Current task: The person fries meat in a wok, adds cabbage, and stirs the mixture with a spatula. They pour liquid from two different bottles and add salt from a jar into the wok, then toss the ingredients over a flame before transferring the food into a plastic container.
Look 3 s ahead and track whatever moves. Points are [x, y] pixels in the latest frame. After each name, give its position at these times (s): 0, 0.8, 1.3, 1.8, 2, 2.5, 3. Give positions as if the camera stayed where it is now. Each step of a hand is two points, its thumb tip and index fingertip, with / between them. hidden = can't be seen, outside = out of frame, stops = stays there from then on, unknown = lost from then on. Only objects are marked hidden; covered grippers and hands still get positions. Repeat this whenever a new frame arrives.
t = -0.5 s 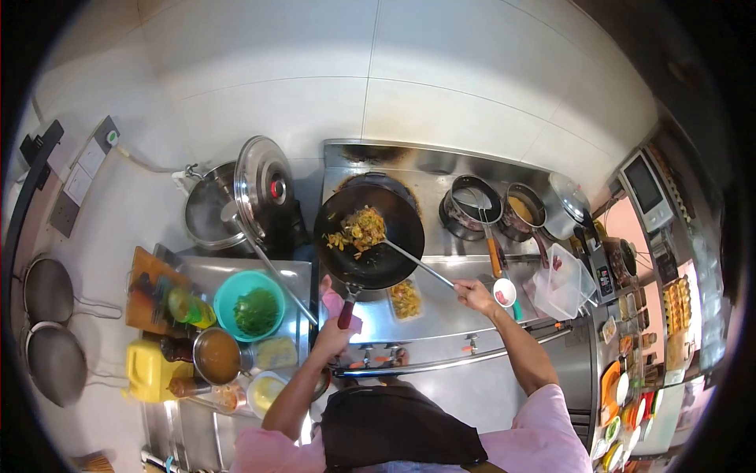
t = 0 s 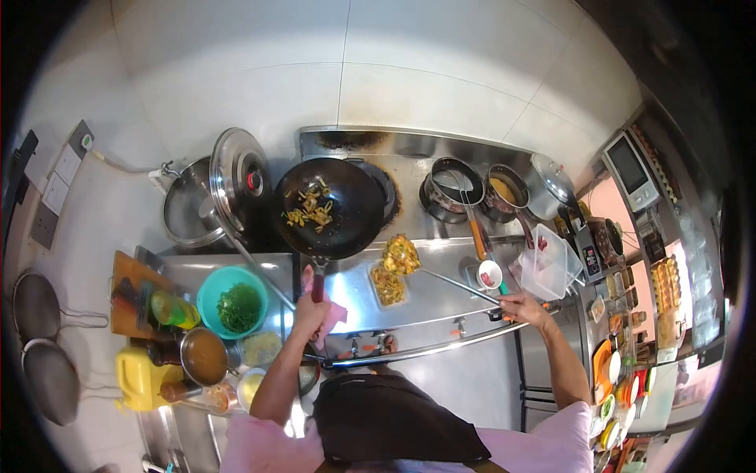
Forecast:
long-handled metal spatula: [449, 280] [429, 257] [437, 276] [421, 323] stops
right hand: [502, 305]/[496, 303] [459, 234]/[461, 232] [477, 288]/[478, 290] [432, 381]/[438, 360] stops

